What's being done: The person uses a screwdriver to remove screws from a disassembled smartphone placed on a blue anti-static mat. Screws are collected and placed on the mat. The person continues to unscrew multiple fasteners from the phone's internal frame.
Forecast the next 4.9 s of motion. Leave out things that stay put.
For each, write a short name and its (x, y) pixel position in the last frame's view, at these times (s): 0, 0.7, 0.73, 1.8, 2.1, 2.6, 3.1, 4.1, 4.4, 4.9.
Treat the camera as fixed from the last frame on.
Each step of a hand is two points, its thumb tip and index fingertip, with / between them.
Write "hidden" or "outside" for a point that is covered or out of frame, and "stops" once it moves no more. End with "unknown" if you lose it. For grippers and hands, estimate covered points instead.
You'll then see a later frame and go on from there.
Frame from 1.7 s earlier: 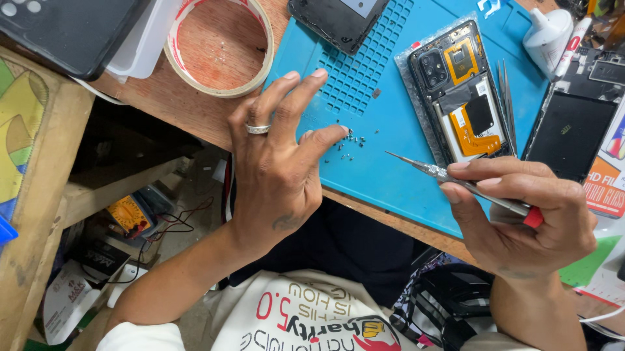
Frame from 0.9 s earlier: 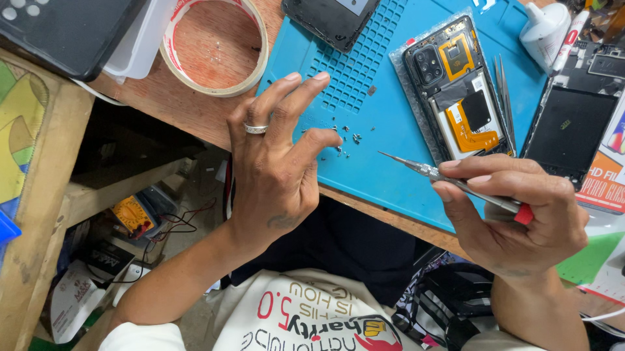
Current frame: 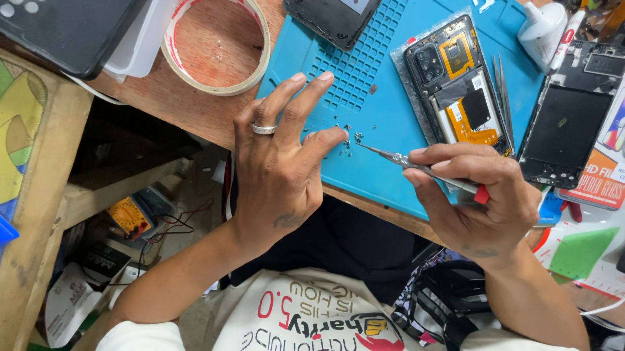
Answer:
silver precision screwdriver with red cap: (428, 171) (446, 181) (449, 182) (457, 192) (459, 192) (452, 195) (589, 206) (615, 176) (606, 170) (610, 166)
tiny metal screw: hidden hidden hidden (369, 169) (370, 168) (369, 174) (475, 160) (545, 156) stops
left hand: (320, 143)/(338, 140) (343, 161)/(345, 143) (349, 165)/(350, 146) (370, 178)/(361, 172) (369, 180)/(361, 174) (369, 183)/(362, 175) (411, 191)/(419, 162) (457, 211)/(480, 186) stops
right hand: (408, 171)/(449, 161) (431, 180)/(482, 173) (436, 181)/(487, 174) (445, 191)/(499, 178) (445, 188)/(499, 178) (433, 195)/(482, 181) (555, 196)/outside (576, 169)/outside (567, 163)/outside (591, 156)/(612, 130)

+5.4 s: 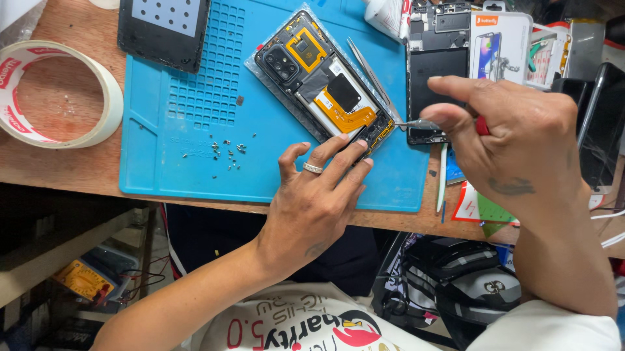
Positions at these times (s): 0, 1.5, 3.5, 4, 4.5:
silver precision screwdriver with red cap: (435, 124) (453, 119) hidden (383, 63) (383, 63)
left hand: (358, 192)/(365, 164) (362, 193)/(370, 165) (178, 172)/(164, 176) unknown
right hand: (427, 106)/(442, 82) (439, 114)/(454, 99) (283, 47)/(290, 52) outside (264, 126)/(238, 107)

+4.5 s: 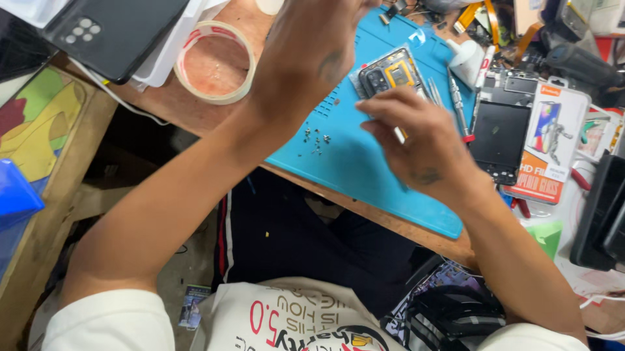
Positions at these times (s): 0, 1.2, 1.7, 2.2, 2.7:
left hand: (360, 11)/(360, 10) (243, 144)/(240, 134) (258, 121)/(253, 120) (260, 119)/(251, 126) (274, 124)/(260, 125)
right hand: (369, 124)/(359, 104) (291, 167)/(288, 144) (310, 161)/(305, 139) (324, 149)/(319, 134) (323, 155)/(316, 136)

